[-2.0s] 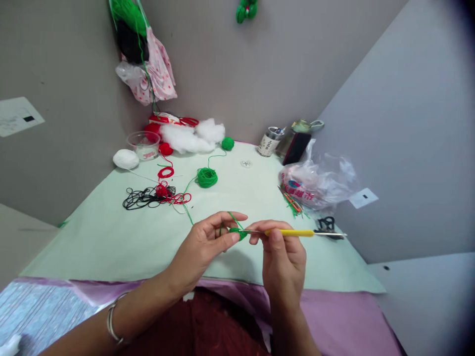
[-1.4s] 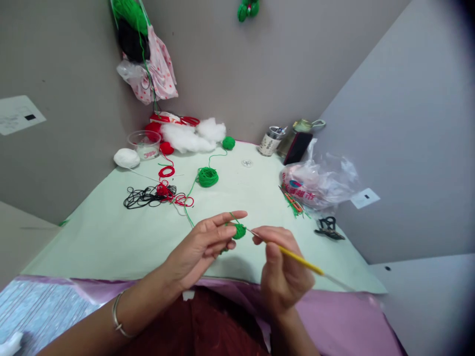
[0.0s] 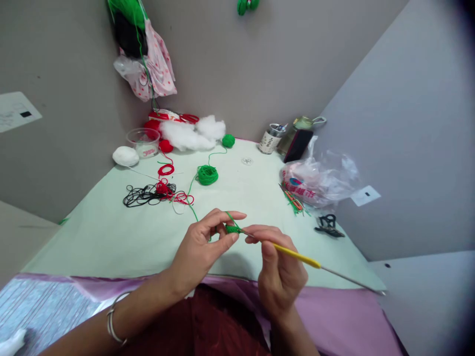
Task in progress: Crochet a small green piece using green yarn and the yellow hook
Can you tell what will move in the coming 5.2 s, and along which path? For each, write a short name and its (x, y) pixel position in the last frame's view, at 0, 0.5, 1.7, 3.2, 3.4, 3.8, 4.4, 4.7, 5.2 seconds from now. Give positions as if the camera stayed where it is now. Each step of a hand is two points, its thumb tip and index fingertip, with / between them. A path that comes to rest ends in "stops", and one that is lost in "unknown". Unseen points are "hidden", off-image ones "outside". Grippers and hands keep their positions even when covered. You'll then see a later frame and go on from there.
yellow crochet hook: (295, 255) (279, 262) (295, 241) (290, 258) (297, 246) (297, 245) (290, 228) (289, 231) (281, 271)
left hand: (240, 232)/(247, 218) (244, 238)/(249, 218) (244, 228)/(246, 212) (243, 231)/(241, 210) (241, 227)/(240, 210) (241, 230)/(241, 213) (242, 231)/(244, 215) (243, 234)/(244, 214) (239, 236)/(240, 214)
right hand: (265, 239)/(253, 238) (254, 242)/(242, 239) (267, 232)/(255, 231) (260, 241)/(248, 236) (270, 235)/(256, 230) (265, 236)/(251, 233) (275, 223)/(262, 227) (270, 226)/(257, 229) (247, 246)/(235, 238)

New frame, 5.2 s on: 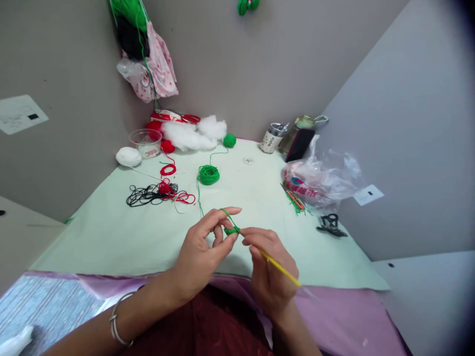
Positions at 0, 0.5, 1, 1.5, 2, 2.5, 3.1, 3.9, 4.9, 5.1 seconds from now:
yellow crochet hook: (282, 269) (290, 242) (292, 234) (294, 239) (258, 283) (283, 242) (291, 236) (297, 246) (291, 232) (289, 253)
right hand: (248, 244)/(237, 236) (263, 231)/(250, 231) (268, 228)/(258, 229) (266, 233)/(253, 233) (242, 245)/(232, 238) (252, 232)/(242, 229) (264, 227)/(254, 227) (267, 234)/(253, 234) (271, 228)/(257, 229) (260, 239)/(247, 234)

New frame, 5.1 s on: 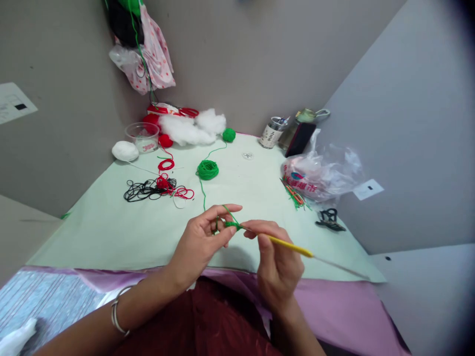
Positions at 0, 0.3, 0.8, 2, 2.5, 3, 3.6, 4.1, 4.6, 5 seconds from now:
yellow crochet hook: (289, 246) (276, 259) (256, 263) (288, 251) (297, 249) (266, 260) (285, 227) (288, 224) (268, 272) (253, 272)
small green crochet piece: (232, 225) (240, 229) hidden (233, 225) (235, 224) (240, 235) (241, 229) (238, 229) (234, 222) (241, 225)
left hand: (241, 227)/(243, 210) (243, 223)/(247, 209) (245, 221)/(247, 207) (237, 225)/(243, 209) (242, 220)/(244, 206) (245, 221)/(249, 210) (244, 226)/(245, 209) (241, 226)/(244, 211) (240, 222)/(236, 199) (244, 224)/(242, 203)
right hand: (260, 233)/(247, 228) (254, 234)/(244, 227) (246, 232)/(238, 224) (260, 238)/(248, 232) (264, 233)/(252, 228) (253, 232)/(244, 224) (260, 220)/(252, 220) (268, 221)/(256, 223) (247, 239)/(236, 235) (246, 238)/(236, 230)

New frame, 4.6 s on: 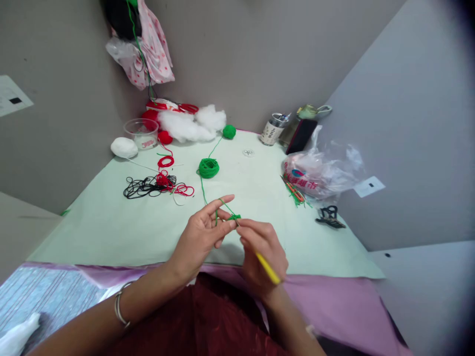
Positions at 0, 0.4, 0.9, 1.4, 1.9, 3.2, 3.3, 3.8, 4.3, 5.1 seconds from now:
yellow crochet hook: (267, 268) (253, 268) (288, 224) (286, 249) (290, 231) (290, 234) (288, 234) (303, 231) (298, 234) (291, 241)
small green crochet piece: (234, 219) (240, 221) (239, 224) (233, 222) (240, 226) (241, 225) (241, 228) (236, 226) (238, 227) (245, 235)
left hand: (240, 218)/(235, 196) (244, 220)/(242, 199) (243, 221)/(246, 204) (241, 223)/(240, 203) (243, 221)/(247, 206) (246, 223)/(242, 197) (247, 223)/(244, 202) (242, 221)/(241, 217) (243, 223)/(241, 221) (251, 232)/(246, 200)
right hand: (246, 236)/(235, 231) (245, 235)/(236, 226) (265, 217)/(253, 217) (254, 232)/(242, 225) (265, 222)/(253, 222) (263, 222)/(252, 220) (262, 222)/(251, 220) (281, 221)/(268, 218) (272, 223)/(259, 223) (261, 229)/(250, 227)

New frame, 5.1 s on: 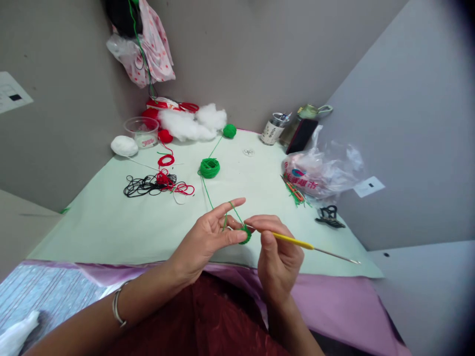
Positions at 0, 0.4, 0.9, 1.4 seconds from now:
yellow crochet hook: (292, 241) (294, 224) (265, 274) (292, 225)
small green crochet piece: (246, 234) (244, 228) (237, 226) (241, 220)
left hand: (252, 231)/(247, 199) (247, 224)/(244, 199) (247, 223)/(239, 195) (251, 217)/(247, 196)
right hand: (262, 229)/(251, 227) (272, 219)/(259, 221) (247, 239)/(236, 230) (263, 217)/(253, 216)

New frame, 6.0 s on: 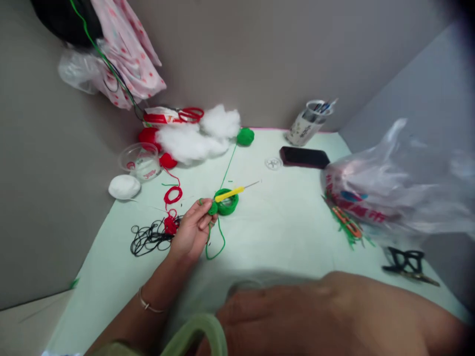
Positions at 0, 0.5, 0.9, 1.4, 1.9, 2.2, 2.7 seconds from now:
yellow crochet hook: (229, 194) (241, 208) (258, 221) (272, 223) (286, 219) (286, 222) (303, 221)
small green crochet piece: (213, 208) (223, 218) (240, 228) (253, 228) (262, 223) stops
left hand: (212, 203)/(207, 207) (227, 210)/(222, 213) (243, 219)/(240, 220) (255, 224)/(253, 222) (263, 223)/(259, 205) (264, 220)/(260, 204) (264, 218)/(264, 205)

